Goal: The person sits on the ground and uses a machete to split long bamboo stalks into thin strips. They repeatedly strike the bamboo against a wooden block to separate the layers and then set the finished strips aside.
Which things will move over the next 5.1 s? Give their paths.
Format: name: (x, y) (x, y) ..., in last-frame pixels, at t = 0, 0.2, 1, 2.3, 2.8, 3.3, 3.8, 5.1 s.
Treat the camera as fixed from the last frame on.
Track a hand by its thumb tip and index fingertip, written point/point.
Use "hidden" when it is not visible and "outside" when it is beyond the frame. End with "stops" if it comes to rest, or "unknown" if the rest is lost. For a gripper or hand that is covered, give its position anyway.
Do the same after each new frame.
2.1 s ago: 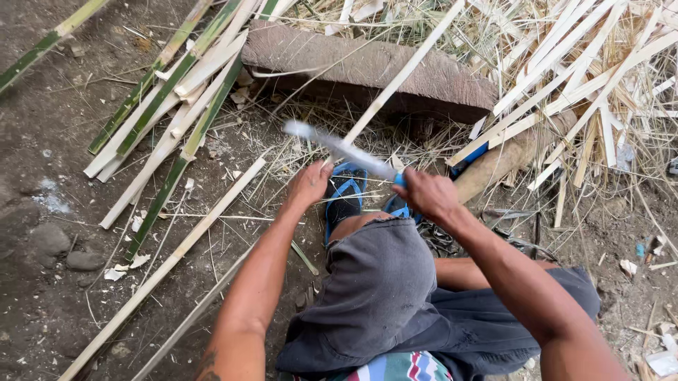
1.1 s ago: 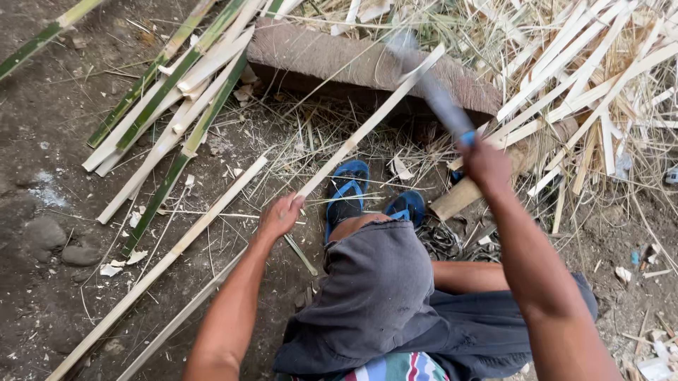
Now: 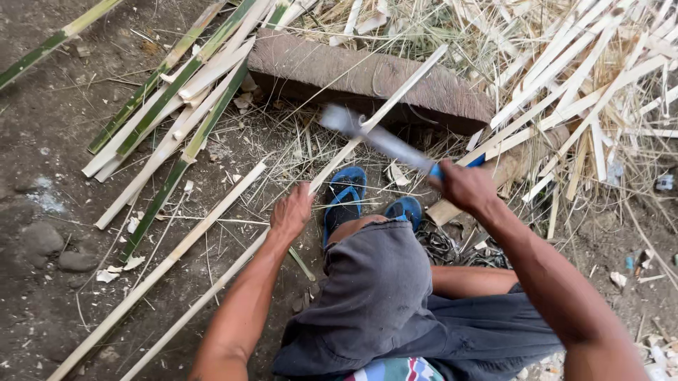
machete with blue handle: (392, 145) (499, 95) (408, 119) (336, 189) (444, 123) (422, 151) stops
long bamboo strip, green on one side: (295, 205) (286, 210) (294, 197) (276, 209) (271, 207) (222, 251) (199, 331) (606, 134)
left hand: (308, 192)/(301, 191) (299, 199)/(295, 195) (316, 177)/(312, 171) (291, 191)/(287, 185) (290, 188)/(286, 181) (198, 256)/(206, 249) (192, 311)/(205, 289) (540, 211)/(560, 147)
right hand: (436, 174)/(455, 171) (483, 139)/(497, 151) (422, 160)/(438, 169) (389, 205)/(395, 201) (419, 180)/(435, 182) (365, 176)/(369, 168) (258, 326)/(218, 284) (623, 125)/(581, 129)

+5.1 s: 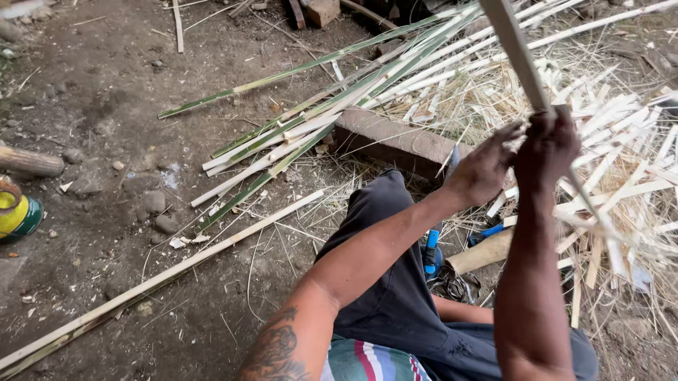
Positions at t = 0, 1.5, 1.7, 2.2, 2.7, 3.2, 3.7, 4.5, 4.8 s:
machete with blue handle: (443, 190) (443, 190) (443, 190) (443, 190) (443, 190) (457, 204) (439, 170) (406, 188) (498, 156)
long bamboo strip, green on one side: (540, 111) (562, 215) (541, 210) (519, 136) (451, 138) (437, 154) (419, 161) (404, 176) (390, 187)
left hand: (505, 147)/(516, 119) (527, 278)/(529, 283) (510, 261)/(513, 269) (498, 169)/(498, 172) (395, 183)/(396, 185) (396, 193)/(393, 198) (384, 193)/(383, 196) (368, 205)/(363, 214) (352, 215)/(349, 225)
right hand: (551, 110)/(534, 122) (566, 207)/(559, 207) (528, 219)/(522, 220) (530, 126)/(518, 122) (455, 168)/(449, 165) (439, 245)/(450, 245) (452, 206)/(462, 208) (442, 214)/(455, 215) (498, 177)/(514, 189)

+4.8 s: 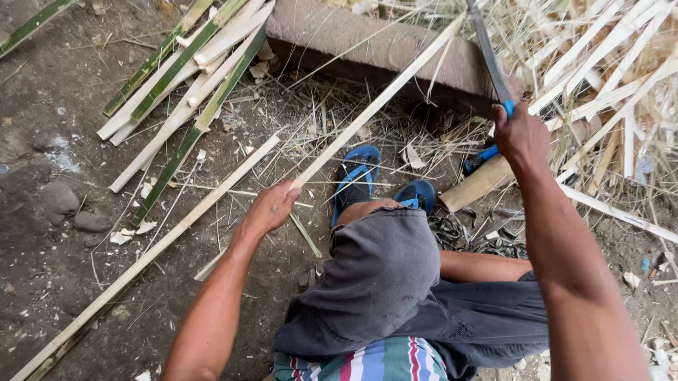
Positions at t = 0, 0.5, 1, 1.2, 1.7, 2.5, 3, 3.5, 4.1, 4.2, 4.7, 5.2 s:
machete with blue handle: (494, 69) (359, 155) (360, 157) (419, 100) (480, 79) (452, 104) (393, 113) (432, 93) (371, 128) (433, 92) (398, 111) (438, 94)
long bamboo strip, green on one side: (344, 138) (364, 120) (362, 123) (358, 125) (360, 129) (362, 127) (367, 121) (355, 129) (367, 108) (343, 127) (355, 124) (322, 157)
left hand: (299, 188)/(298, 197) (321, 165)/(315, 163) (324, 165)/(315, 169) (318, 167)/(313, 169) (327, 181)/(313, 167) (329, 170)/(325, 165) (334, 165)/(327, 178) (327, 170)/(319, 180) (349, 136)/(343, 137) (315, 163)/(313, 166) (357, 133)/(355, 114) (318, 173)/(319, 176)
right hand: (491, 106)/(510, 119) (400, 186)/(420, 182) (418, 175)/(438, 172) (432, 148)/(453, 152) (487, 120)/(500, 130) (464, 142)/(482, 147) (431, 157)/(449, 153) (447, 140)/(464, 149) (420, 156)/(439, 157) (445, 140)/(463, 143) (432, 154)/(449, 155) (457, 144)/(473, 137)

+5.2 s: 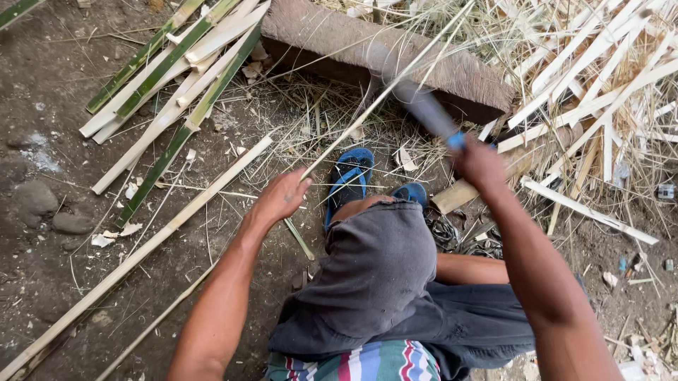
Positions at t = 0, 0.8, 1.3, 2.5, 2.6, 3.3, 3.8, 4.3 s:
machete with blue handle: (426, 108) (387, 129) (442, 115) (491, 94) (520, 84) (378, 131) (446, 102) (464, 85)
long bamboo strip, green on one side: (312, 167) (320, 174) (319, 175) (314, 175) (312, 178) (325, 163) (343, 152) (291, 194)
left hand: (309, 183)/(310, 186) (316, 183)/(313, 175) (323, 181)/(313, 187) (308, 187)/(312, 180) (307, 190)/(306, 186) (322, 164)/(323, 153) (348, 148)/(357, 117) (290, 199)/(288, 194)
right hand: (444, 156)/(458, 150) (410, 180)/(429, 183) (455, 150)/(469, 155) (493, 129)/(502, 143) (505, 118)/(517, 134) (410, 178)/(428, 178) (448, 149)/(459, 162) (476, 133)/(496, 139)

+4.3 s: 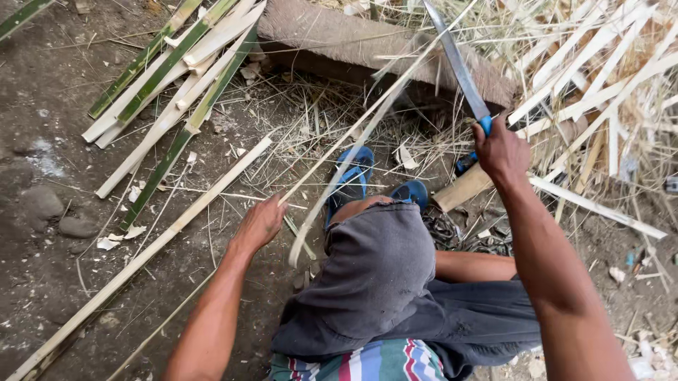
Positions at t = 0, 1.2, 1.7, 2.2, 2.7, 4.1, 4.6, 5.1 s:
machete with blue handle: (463, 76) (347, 167) (367, 152) (359, 149) (368, 153) (389, 124) (433, 96) (443, 84)
long bamboo strip, green on one side: (288, 195) (318, 171) (306, 184) (319, 165) (307, 182) (330, 163) (351, 131) (331, 151)
left hand: (287, 201)/(286, 196) (318, 172)/(314, 180) (307, 187)/(302, 185) (325, 164)/(316, 155) (308, 186)/(303, 181) (330, 168)/(328, 160) (372, 122)/(367, 113) (339, 153)/(337, 150)
right hand: (476, 127)/(498, 131) (406, 188)/(412, 182) (413, 182)/(427, 175) (408, 186)/(418, 180) (424, 182)/(429, 172) (428, 168)/(439, 160) (436, 149)/(456, 149) (467, 128)/(488, 131)

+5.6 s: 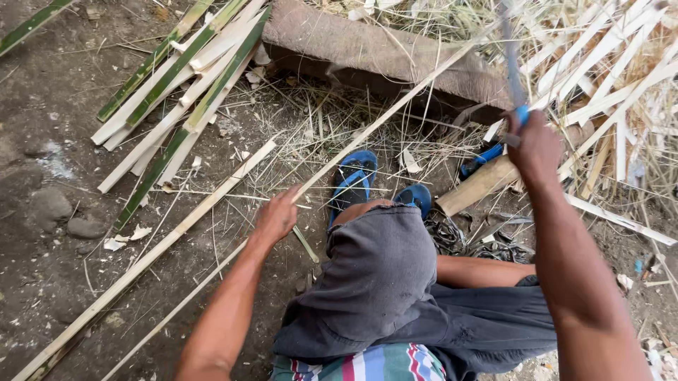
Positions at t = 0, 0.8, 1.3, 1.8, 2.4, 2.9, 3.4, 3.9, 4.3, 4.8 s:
machete with blue handle: (514, 74) (358, 163) (353, 165) (366, 147) (442, 100) (449, 99) (392, 119) (434, 94) (500, 63) (447, 96)
long bamboo strip, green on one side: (297, 195) (309, 176) (324, 175) (315, 164) (342, 148) (324, 178) (334, 162) (309, 189) (304, 194) (305, 188)
left hand: (290, 202)/(295, 187) (311, 171)/(306, 165) (330, 170)/(328, 176) (312, 168)/(310, 162) (353, 140)/(356, 121) (325, 183)/(327, 163) (342, 162)/(337, 158) (314, 186)/(313, 193) (312, 195)/(309, 194) (309, 187)/(304, 185)
right hand: (509, 114)/(525, 122) (411, 186)/(422, 172) (406, 193)/(420, 190) (411, 184)/(424, 180) (441, 154)/(457, 161) (461, 143)/(479, 152) (412, 174)/(431, 175) (456, 145)/(471, 147) (495, 111)/(511, 123) (464, 141)/(480, 147)

